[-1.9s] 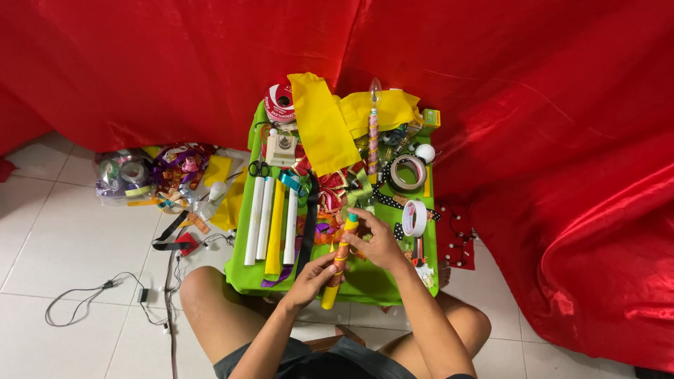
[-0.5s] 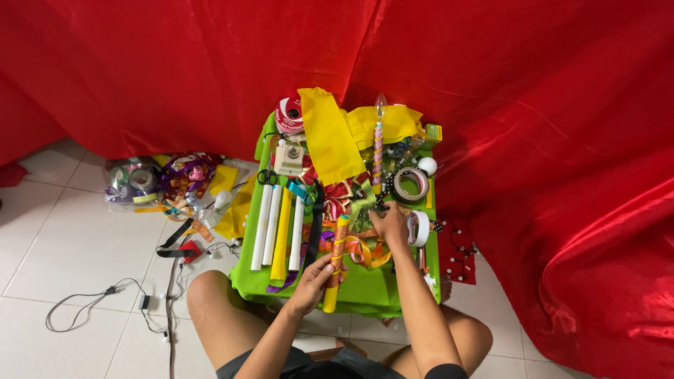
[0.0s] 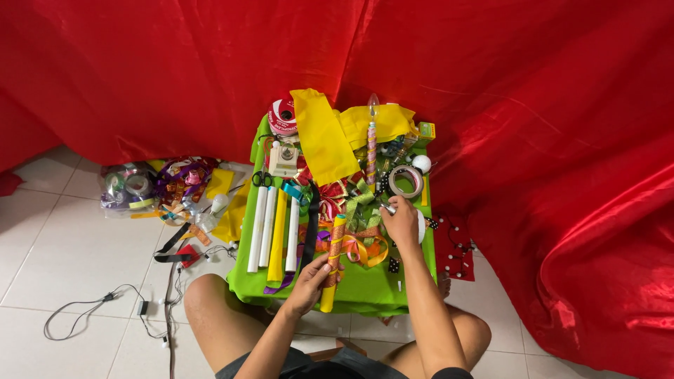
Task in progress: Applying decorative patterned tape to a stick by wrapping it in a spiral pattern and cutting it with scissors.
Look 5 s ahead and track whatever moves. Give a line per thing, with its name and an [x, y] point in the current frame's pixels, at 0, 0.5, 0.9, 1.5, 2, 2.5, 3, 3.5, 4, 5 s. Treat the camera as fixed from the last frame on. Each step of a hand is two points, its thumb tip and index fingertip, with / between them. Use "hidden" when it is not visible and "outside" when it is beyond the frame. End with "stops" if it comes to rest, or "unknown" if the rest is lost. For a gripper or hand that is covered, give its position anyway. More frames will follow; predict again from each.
yellow stick wrapped in orange ribbon: [333, 263] [332, 264] [335, 267] [341, 273] stops
clear candle-shaped light bulb: [389, 208] [399, 197] [402, 201] [371, 212] stops
left hand: [328, 268]/[336, 253] [327, 268]/[335, 253] [330, 274]/[339, 258] [335, 279]/[346, 265] stops
right hand: [383, 211]/[391, 203] [396, 210]/[407, 191] [405, 209]/[400, 192] [371, 227]/[378, 194] [364, 226]/[377, 191] [380, 213]/[375, 189] [379, 212]/[383, 189] [382, 210]/[378, 192] [377, 212]/[377, 192] [369, 216]/[376, 195]

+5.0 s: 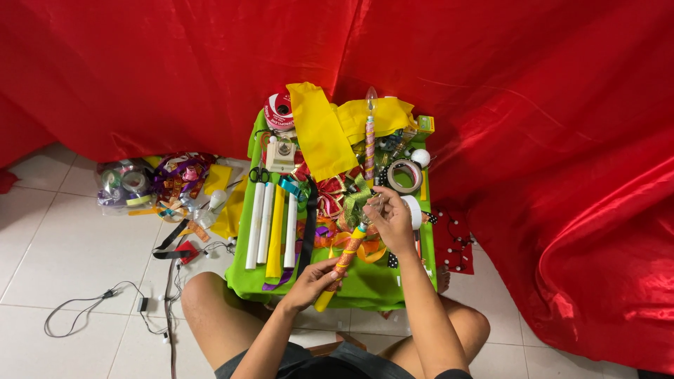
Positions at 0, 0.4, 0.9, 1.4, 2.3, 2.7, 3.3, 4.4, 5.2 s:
yellow stick wrapped in orange ribbon: [341, 267] [329, 254] [321, 248] [321, 248] [321, 247] [321, 248] stops
clear candle-shaped light bulb: [372, 208] [329, 188] [290, 194] [287, 199] [288, 193] stops
short black polka-dot ribbon: [393, 259] [393, 259] [393, 259] [393, 259] [393, 259] [402, 245] [416, 256] [381, 275] [380, 271]
left hand: [337, 275]/[345, 259] [324, 260]/[331, 246] [320, 255]/[320, 238] [323, 257]/[319, 239] [322, 255]/[319, 238] [323, 256]/[319, 239] [321, 256]/[318, 240] stops
right hand: [367, 210]/[374, 189] [359, 246]/[351, 241] [332, 290]/[342, 259] [337, 283]/[340, 261] [383, 262]/[387, 259] [391, 260]/[392, 259] [411, 257]/[410, 257] [391, 276]/[392, 280] [391, 272]/[397, 275]

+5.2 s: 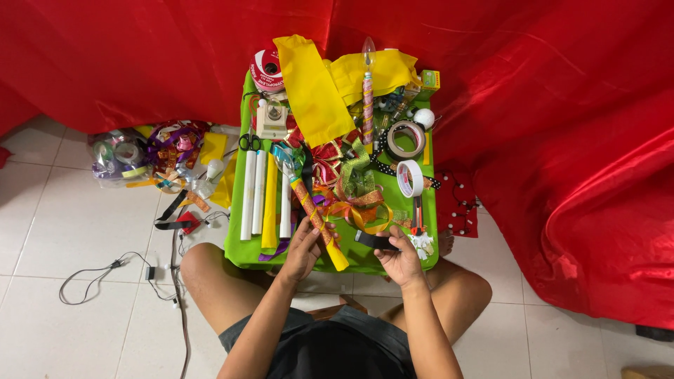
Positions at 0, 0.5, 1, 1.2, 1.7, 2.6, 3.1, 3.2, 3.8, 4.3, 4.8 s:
yellow stick wrapped in orange ribbon: [318, 223] [321, 223] [327, 239] [327, 245] [324, 244] [321, 237] [317, 233] [317, 233] [320, 234] [317, 232] [314, 235]
clear candle-shaped light bulb: [285, 165] [288, 164] [271, 185] [266, 190] [256, 196] [249, 199] [253, 188] [253, 188] [256, 186] [253, 185] [245, 188]
short black polka-dot ribbon: [376, 241] [377, 239] [366, 250] [368, 254] [368, 248] [356, 259] [351, 257] [351, 256] [352, 259] [348, 260] [344, 263]
left hand: [316, 230]/[319, 211] [322, 232]/[320, 214] [332, 252]/[336, 231] [333, 259]/[337, 238] [330, 255]/[333, 236] [325, 248]/[325, 229] [324, 244]/[320, 227] [324, 243]/[320, 226] [326, 243]/[321, 228] [324, 244]/[321, 230] [322, 246]/[316, 229]
right hand: [392, 239]/[399, 242] [387, 235]/[395, 233] [368, 247]/[376, 245] [368, 251]/[375, 248] [363, 247]/[367, 242] [360, 253]/[354, 247] [355, 256]/[347, 246] [356, 255]/[347, 248] [357, 260]/[348, 252] [354, 268]/[347, 254] [351, 270]/[344, 257]

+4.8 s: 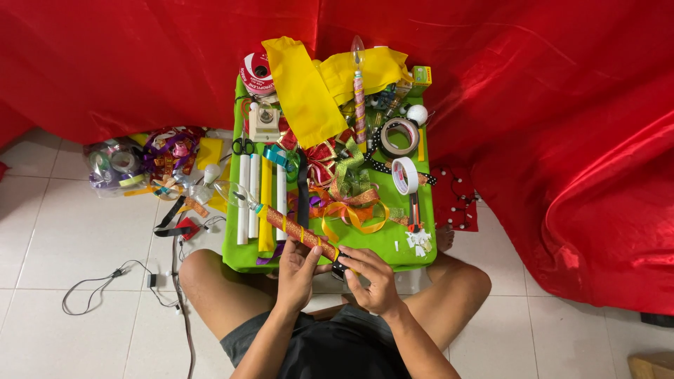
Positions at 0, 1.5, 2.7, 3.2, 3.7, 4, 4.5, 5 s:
clear candle-shaped light bulb: [237, 195] [246, 193] [254, 187] [253, 186] [254, 187] [253, 189] [250, 191] [239, 193]
right hand: [347, 273]/[339, 260] [336, 262]/[340, 257] [337, 266]/[338, 247] [339, 265]/[338, 248] [335, 266]/[335, 248] [333, 267]/[335, 251] [333, 269]/[333, 251] [331, 277]/[334, 273]

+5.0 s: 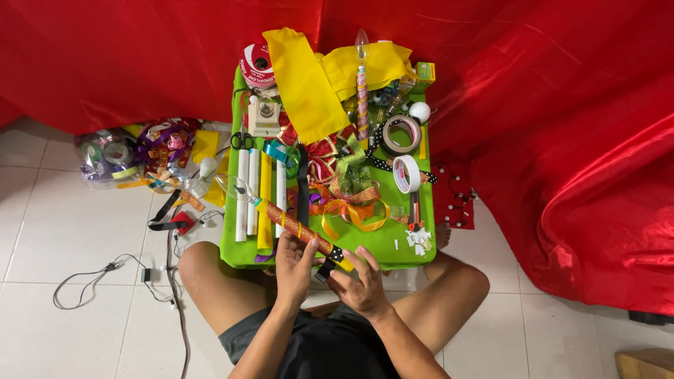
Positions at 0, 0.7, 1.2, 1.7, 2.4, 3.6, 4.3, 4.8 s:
yellow stick wrapped in orange ribbon: [303, 235] [306, 236] [309, 238] [312, 237] [312, 241] [314, 245] [318, 223] [319, 225]
clear candle-shaped light bulb: [238, 188] [237, 194] [241, 195] [245, 194] [239, 204] [247, 194] [265, 179] [264, 185]
short black polka-dot ribbon: [335, 256] [340, 256] [344, 256] [346, 256] [348, 258] [348, 269] [344, 244] [349, 248]
left hand: [314, 243]/[304, 229] [316, 246]/[307, 231] [319, 246]/[309, 232] [321, 247]/[312, 232] [323, 251]/[314, 233] [322, 254]/[321, 234] [325, 232]/[320, 214] [327, 235]/[322, 211]
right hand: [330, 274]/[333, 270] [338, 266]/[345, 266] [341, 261]/[347, 262] [343, 260]/[348, 262] [344, 263]/[347, 250] [365, 251]/[342, 257] [351, 233]/[335, 238] [343, 240]/[338, 239]

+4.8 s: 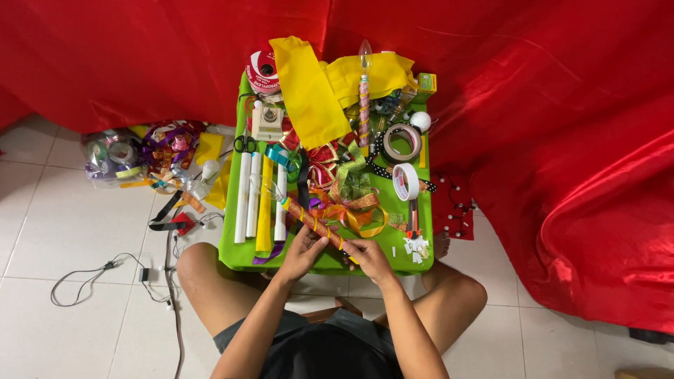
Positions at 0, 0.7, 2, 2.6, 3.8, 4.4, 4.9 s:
yellow stick wrapped in orange ribbon: [321, 230] [324, 231] [397, 113] [378, 113] [380, 122] stops
clear candle-shaped light bulb: [269, 187] [293, 168] [421, 40] [375, 48] [380, 53] stops
short black polka-dot ribbon: [350, 253] [338, 257] [386, 145] hidden [379, 153] stops
plain black ribbon: [303, 193] [303, 193] [303, 193] [303, 193] [303, 193] [311, 200] [313, 213]
left hand: [328, 239]/[324, 215] [330, 238]/[325, 221] [328, 238]/[336, 237] [333, 237]/[338, 237] [314, 220]/[322, 230] [323, 222]/[330, 228] [263, 221]/[259, 212]
right hand: [344, 245]/[339, 243] [346, 247]/[336, 241] [386, 140]/[398, 124] [377, 143]/[385, 131] [331, 259]/[330, 252] [330, 247]/[331, 246] [352, 242]/[339, 241]

